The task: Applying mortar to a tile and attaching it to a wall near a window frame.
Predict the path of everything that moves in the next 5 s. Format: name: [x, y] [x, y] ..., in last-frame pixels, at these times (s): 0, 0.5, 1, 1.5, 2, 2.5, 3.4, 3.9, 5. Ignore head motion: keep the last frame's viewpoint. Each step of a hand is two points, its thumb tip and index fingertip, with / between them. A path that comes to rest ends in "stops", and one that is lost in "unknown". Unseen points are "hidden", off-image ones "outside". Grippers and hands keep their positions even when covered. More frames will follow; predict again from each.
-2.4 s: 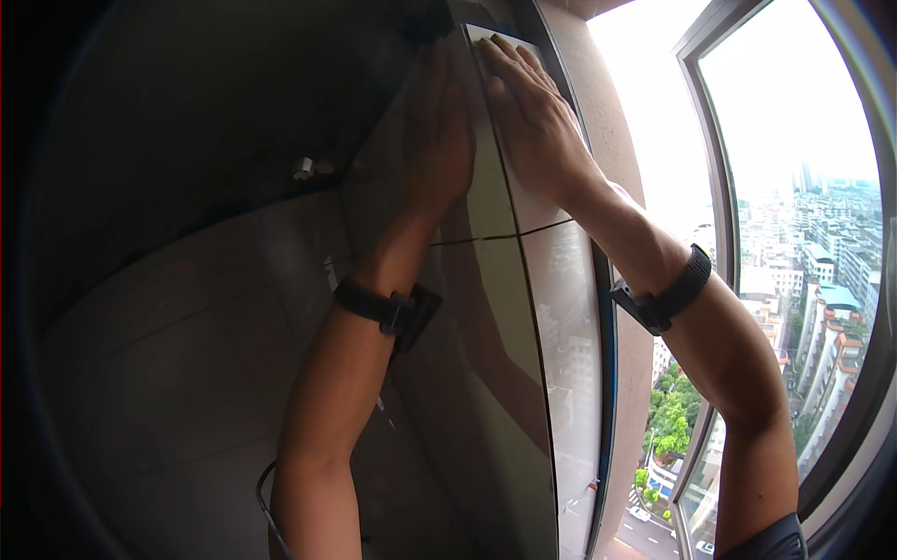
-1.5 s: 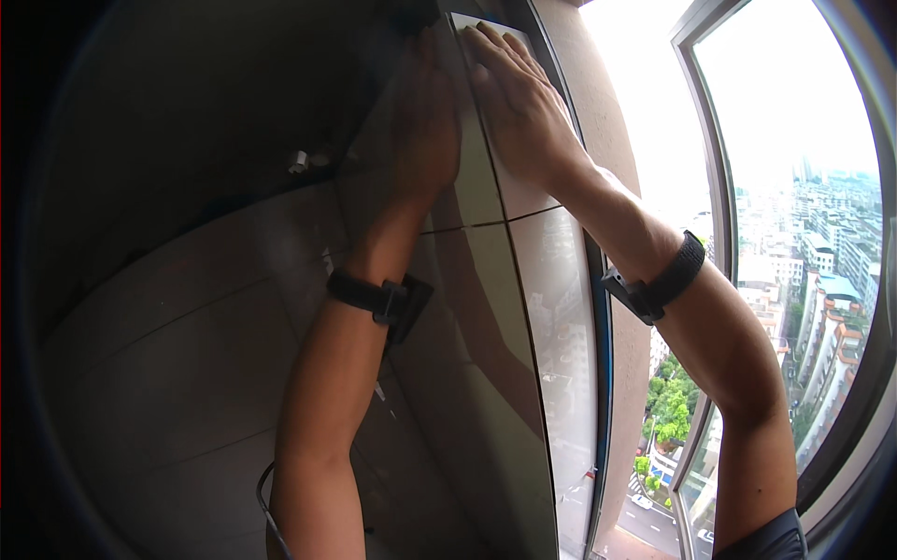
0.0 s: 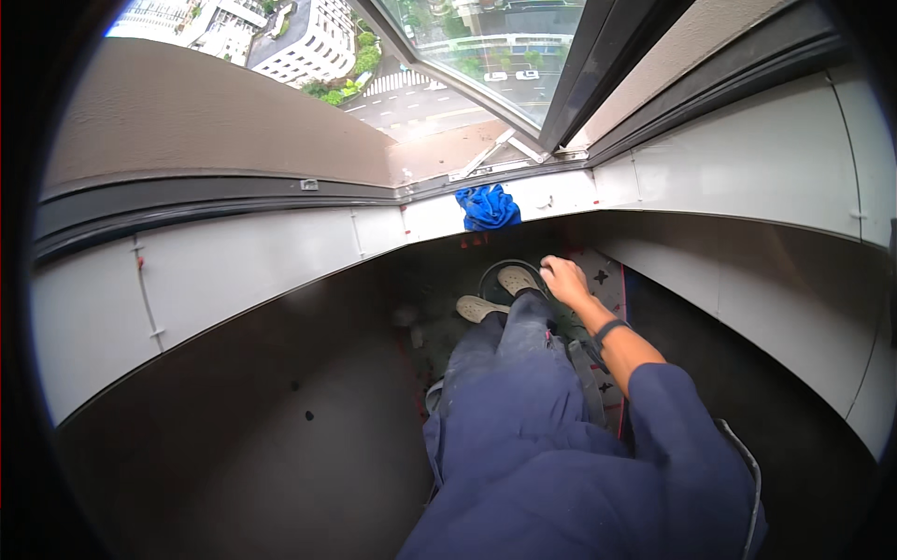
right hand: [539, 269]/[540, 263] [535, 197]/[536, 196] [544, 194]/[542, 196] [527, 177]/[533, 183] [446, 211]/[449, 210] [431, 251]/[435, 246] [419, 260]/[424, 254] [350, 249]/[352, 245] unknown

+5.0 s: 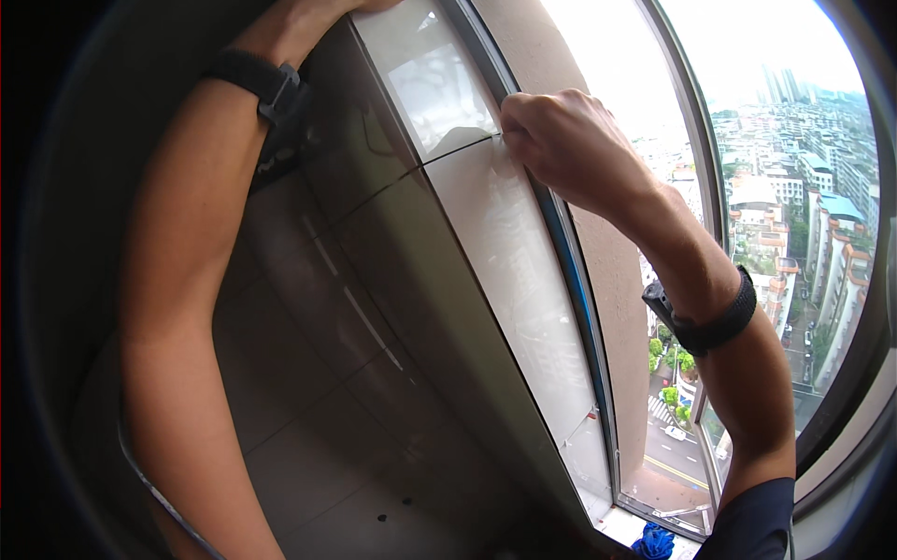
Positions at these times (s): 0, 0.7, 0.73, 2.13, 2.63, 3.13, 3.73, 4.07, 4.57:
narrow glossy white tile: [428, 77] [420, 72] [421, 76] hidden hidden hidden hidden [427, 43] [427, 43]
right hand: [520, 122]/[528, 136] [517, 125]/[513, 121] [516, 127]/[512, 123] outside outside/[697, 559] outside [691, 559]/outside [698, 495]/[700, 497] [476, 120]/[479, 124]

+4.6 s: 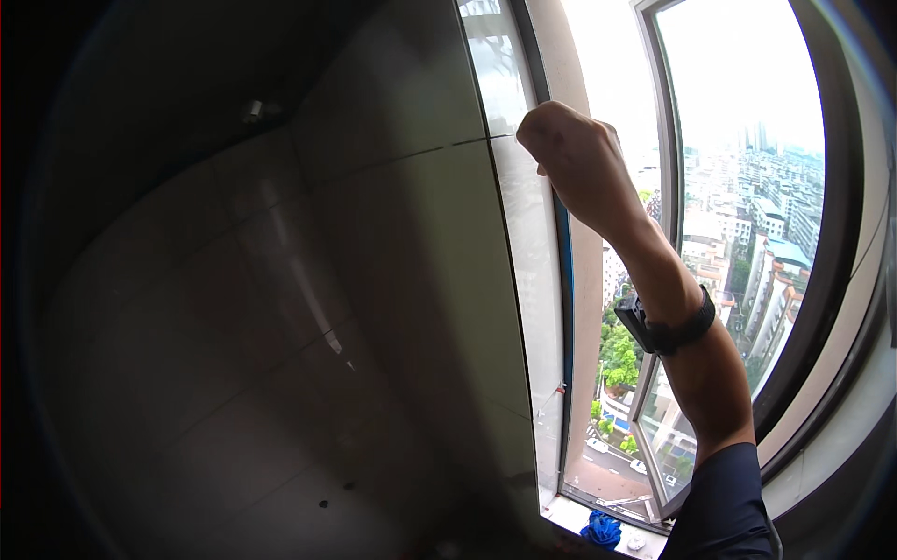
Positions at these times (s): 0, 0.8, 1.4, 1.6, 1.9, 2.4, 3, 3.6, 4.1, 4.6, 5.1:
narrow glossy white tile: [498, 63] [498, 63] [478, 61] [475, 63] [470, 63] [471, 60] [460, 58] [462, 61] [467, 63] [480, 59] [494, 55]
left hand: outside [379, 445]/[369, 436] outside outside outside outside outside outside outside outside outside
right hand: [528, 136]/[525, 138] [515, 140]/[514, 140] [512, 142]/[516, 145] [514, 142]/[518, 148] [512, 143]/[517, 150] [503, 137]/[511, 143] [513, 142]/[517, 146] [510, 143]/[516, 147] [503, 141]/[510, 145] [521, 81]/[530, 81] [518, 88]/[532, 81]

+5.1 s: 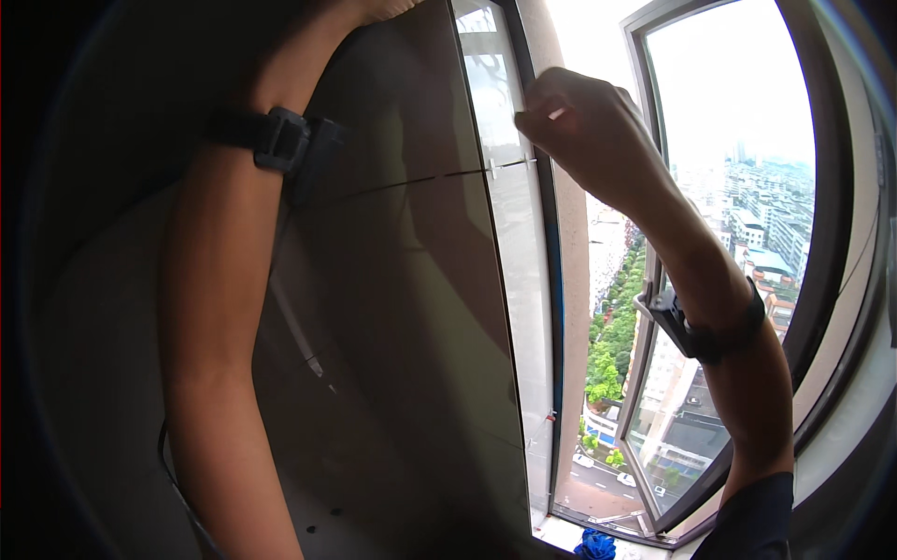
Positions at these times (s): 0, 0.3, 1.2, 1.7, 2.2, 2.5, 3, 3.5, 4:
narrow glossy white tile: [493, 81] [502, 88] [512, 90] [513, 93] [508, 104] [519, 114] [513, 117] [506, 105] hidden
left hand: outside outside [478, 72]/[467, 62] [473, 76]/[462, 63] [477, 91]/[459, 82] [482, 115]/[465, 108] [485, 117]/[474, 96] [476, 120]/[460, 107] [332, 356]/[327, 345]
right hand: [522, 121]/[535, 113] [480, 65]/[497, 41] [481, 40]/[497, 41] [461, 42]/[494, 47] [475, 67]/[496, 75] [478, 90]/[502, 99] [454, 85]/[504, 100] [482, 85]/[510, 91] [678, 351]/[683, 346]

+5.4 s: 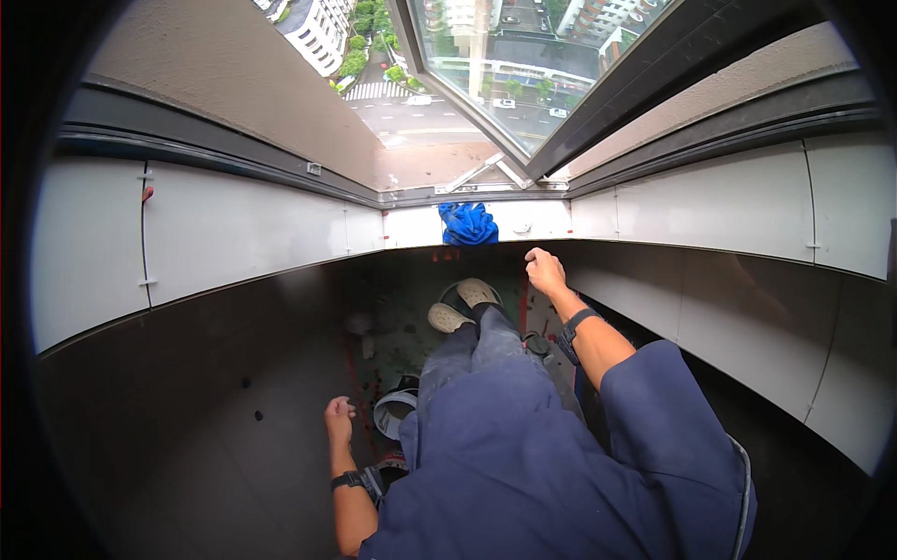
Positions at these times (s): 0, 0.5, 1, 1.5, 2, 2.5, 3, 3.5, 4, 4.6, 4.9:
right hand: [529, 260]/[528, 260] [453, 213]/[457, 206] unknown

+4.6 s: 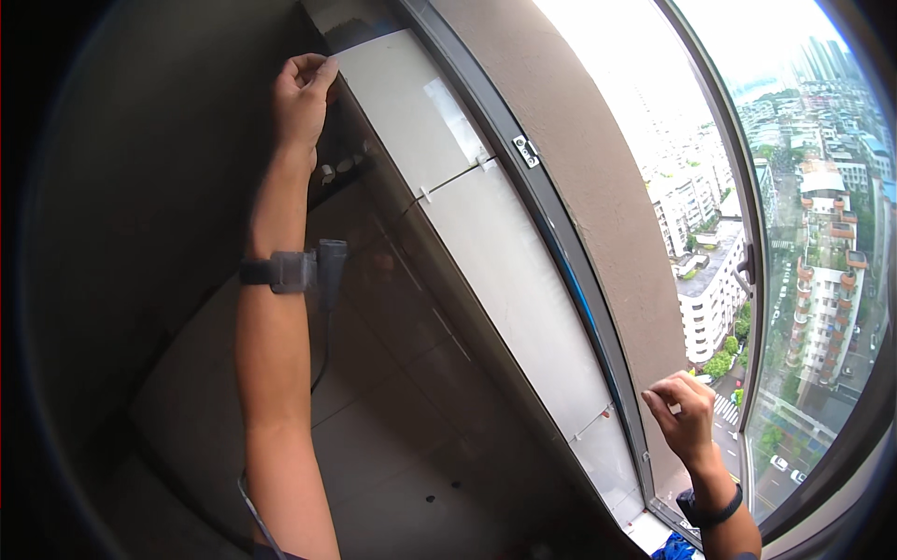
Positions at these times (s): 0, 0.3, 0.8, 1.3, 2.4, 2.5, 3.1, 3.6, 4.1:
narrow glossy white tile: [416, 109] [418, 115] [428, 109] [428, 107] [430, 103] [432, 101] [445, 98] [444, 81] [451, 73]
left hand: [332, 59]/[329, 62] [329, 59]/[331, 60] [337, 52]/[344, 53] [336, 51]/[343, 52] [333, 50]/[342, 52] [334, 50]/[343, 51] [341, 41]/[349, 46] [343, 41]/[351, 47] [348, 37]/[356, 44]
right hand: [646, 394]/[654, 396] [568, 238]/[583, 238] [498, 90]/[514, 95] [500, 110]/[514, 109] [506, 156]/[504, 138] [507, 168]/[504, 139] [498, 222]/[491, 162] [423, 203]/[416, 141] [420, 207]/[407, 143]

